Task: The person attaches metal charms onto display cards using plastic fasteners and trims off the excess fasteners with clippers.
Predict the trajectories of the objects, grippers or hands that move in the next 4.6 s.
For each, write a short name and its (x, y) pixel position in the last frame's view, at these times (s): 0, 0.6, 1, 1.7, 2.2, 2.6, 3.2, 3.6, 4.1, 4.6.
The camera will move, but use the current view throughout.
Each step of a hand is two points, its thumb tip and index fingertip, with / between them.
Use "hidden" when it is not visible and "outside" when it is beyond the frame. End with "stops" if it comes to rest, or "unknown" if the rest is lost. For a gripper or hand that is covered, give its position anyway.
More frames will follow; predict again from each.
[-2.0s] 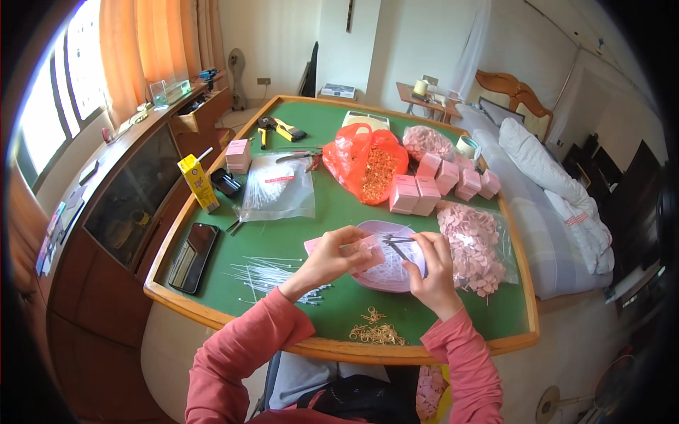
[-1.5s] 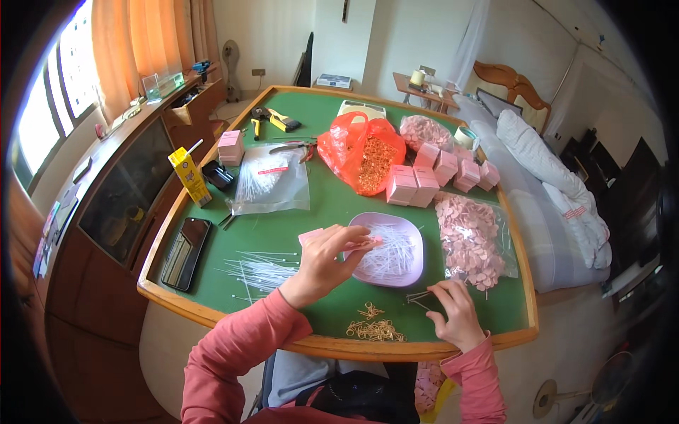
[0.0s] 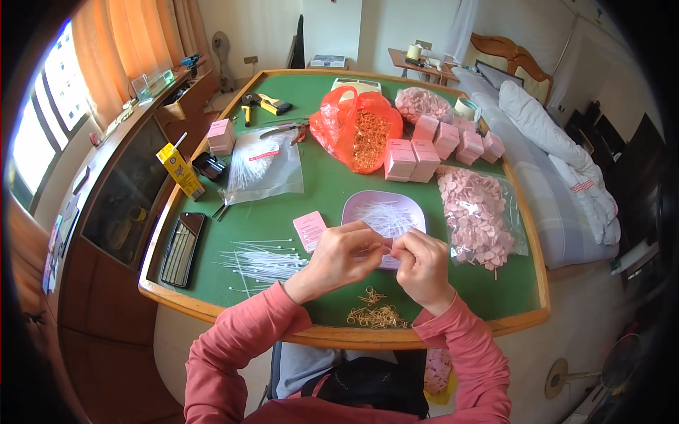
metal nail clippers: hidden hidden (419, 279) (402, 231) (388, 230) (384, 230) (367, 219) (442, 278) (434, 282) (434, 282)
pink display card with gold charm: (380, 247) (375, 249) (364, 236) (364, 237) (355, 234) (355, 234) (337, 223) (356, 222) (350, 243) (368, 262)
left hand: (377, 249)/(382, 241) (379, 255)/(377, 246) (373, 242)/(372, 225) (368, 241)/(369, 222) (374, 239)/(368, 228) (371, 236)/(367, 227) (351, 229)/(347, 222) (355, 239)/(369, 208) (341, 234)/(385, 237) (354, 249)/(392, 249)
right hand: (403, 248)/(403, 253) (417, 247)/(413, 249) (435, 252)/(444, 239) (416, 244)/(419, 219) (402, 245)/(406, 219) (400, 245)/(401, 220) (373, 239)/(376, 217) (440, 295)/(451, 276) (433, 266)/(439, 253) (380, 259)/(381, 248)

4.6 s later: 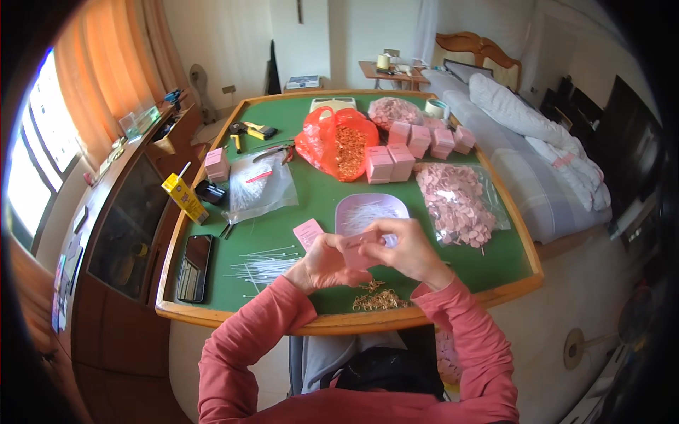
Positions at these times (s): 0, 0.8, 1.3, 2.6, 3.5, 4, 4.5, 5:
pink display card: (309, 232) (309, 232) (309, 232) (349, 220) (345, 210) (347, 211) (366, 226) (362, 219)
white plastic zip tie: hidden hidden hidden hidden hidden (335, 254) (392, 204) (388, 200)
left hand: (346, 242)/(379, 238) (322, 207)/(338, 212) (292, 236)/(286, 231) (351, 240)/(339, 193) (347, 211)/(347, 208) (346, 214)/(346, 199) (362, 229)/(363, 230) (361, 225)/(362, 224)
right hand: (368, 245)/(368, 236) (448, 406)/(453, 408) (519, 308)/(510, 312) (359, 225)/(360, 222) (351, 274)/(349, 269) (344, 265)/(338, 259) (400, 199)/(398, 196) (370, 213)/(369, 215)

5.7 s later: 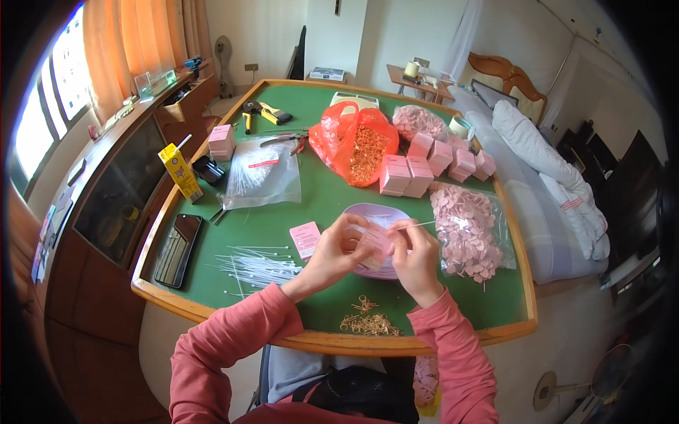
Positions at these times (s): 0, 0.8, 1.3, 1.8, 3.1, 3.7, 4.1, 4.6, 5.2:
pink display card: (373, 244) (370, 248) (376, 233) (372, 227) (356, 228) (349, 212) (351, 210) (347, 212) (364, 231)
white plastic zip tie: (416, 225) (391, 240) (399, 237) (389, 241) (374, 223) (363, 208) (365, 209) (364, 219) (383, 250)
gold metal charm: hidden hidden hidden hidden hidden (363, 302) (373, 286) (399, 252) (373, 244)
left hand: (372, 246)/(374, 233) (372, 246)/(373, 223) (369, 229)/(370, 202) (367, 226)/(373, 207) (352, 227)/(364, 216) (353, 216)/(358, 202) (352, 219)/(359, 201) (350, 221)/(353, 207) (361, 235)/(365, 227)
right hand: (390, 231)/(392, 233) (381, 237)/(383, 232) (400, 236)/(400, 210) (397, 240)/(392, 238) (387, 257)/(371, 238) (367, 300)/(372, 296) (382, 286)/(388, 290) (396, 254)/(406, 257) (395, 253)/(407, 237)

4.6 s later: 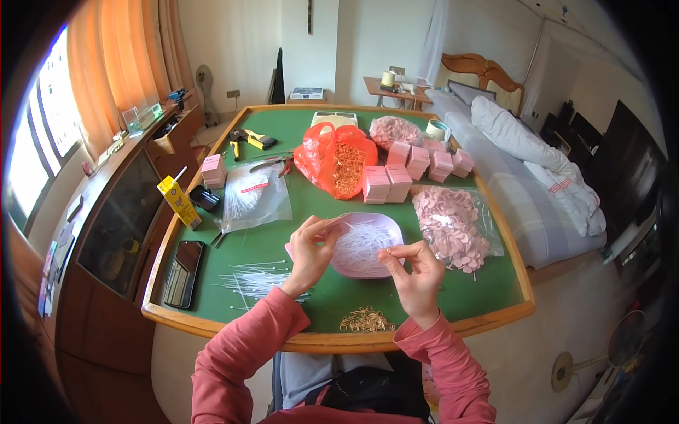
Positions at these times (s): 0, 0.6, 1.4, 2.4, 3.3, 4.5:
pink display card: (334, 224) (352, 239) (361, 251) (364, 256) (368, 258) (364, 252)
white plastic zip tie: (350, 228) (371, 254) (381, 250) (372, 248) (375, 248) (371, 241)
gold metal charm: (383, 253) (361, 250) (371, 256) (368, 254) (371, 256) (366, 250)
left hand: (337, 232)/(338, 218) (349, 243)/(352, 235) (362, 251)/(365, 243) (367, 252)/(370, 244) (370, 252)/(374, 247) (365, 253)/(366, 240)
right hand: (380, 255)/(391, 257) (381, 255)/(391, 239) (383, 243)/(385, 246) (380, 243)/(383, 246) (380, 244)/(385, 247) (380, 243)/(381, 239)

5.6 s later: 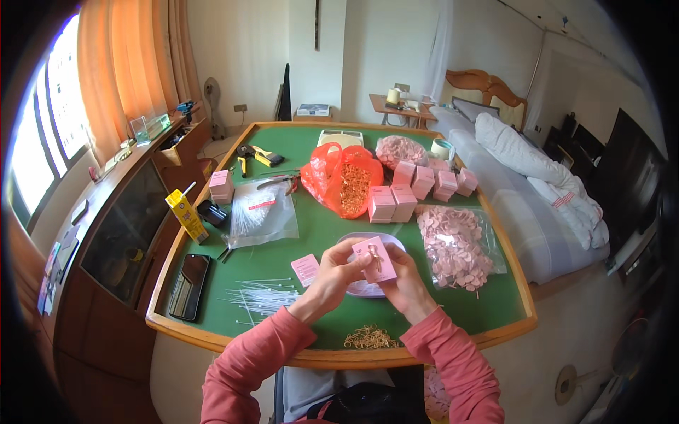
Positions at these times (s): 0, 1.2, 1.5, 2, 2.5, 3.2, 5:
pink display card: (375, 260) (380, 263) (361, 255) (357, 248) (363, 248) (370, 252) (374, 265)
white plastic zip tie: hidden (377, 262) (360, 260) (362, 255) (368, 258) (371, 259) (373, 264)
small round pink backing disc: hidden hidden hidden (459, 283) (405, 281) (390, 279) (377, 270)
left hand: (368, 255)/(375, 243) (371, 263)/(367, 265) (355, 255)/(356, 258) (351, 251)/(349, 255) (356, 257)/(356, 249) (361, 261)/(360, 253) (372, 266)/(369, 276)
right hand: (381, 252)/(375, 247) (388, 261)/(384, 263) (444, 280)/(442, 277) (460, 291)/(459, 290) (404, 294)/(400, 294) (386, 289)/(385, 289) (378, 269)/(377, 281)

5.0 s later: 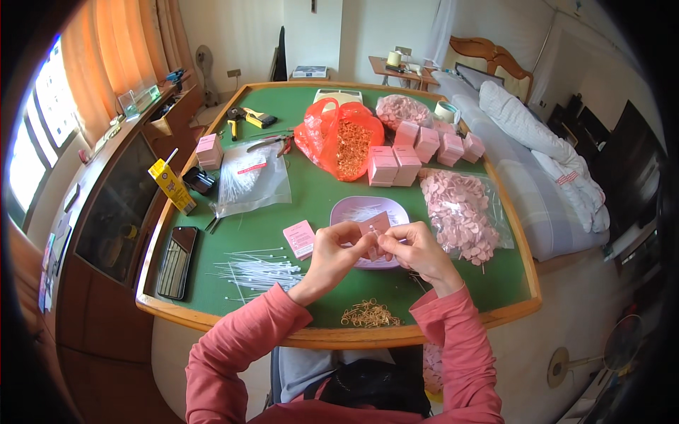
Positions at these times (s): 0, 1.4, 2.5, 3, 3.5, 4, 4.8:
metal nail clippers: (417, 278) (417, 278) (417, 278) (422, 279) (372, 232) (367, 231) (352, 227)
pink display card: (375, 234) (371, 240) (381, 241) (361, 236) (346, 236) (343, 236) (330, 232)
white plastic zip tie: (373, 233) hidden (388, 217) hidden hidden hidden hidden
small round pink backing disc: (378, 240) hidden (379, 234) (364, 233) (349, 232) (345, 232) hidden
left hand: (373, 235)/(370, 246) (368, 229)/(372, 232) (378, 241)/(381, 233) (362, 227)/(366, 215) (360, 244)/(353, 224) (355, 241)/(349, 223) (336, 238)/(332, 220)
right hand: (379, 239)/(378, 252) (376, 220)/(379, 220) (409, 198)/(408, 199) (429, 293)/(434, 276) (386, 246)/(384, 223) (382, 246)/(380, 223) (360, 239)/(361, 221)

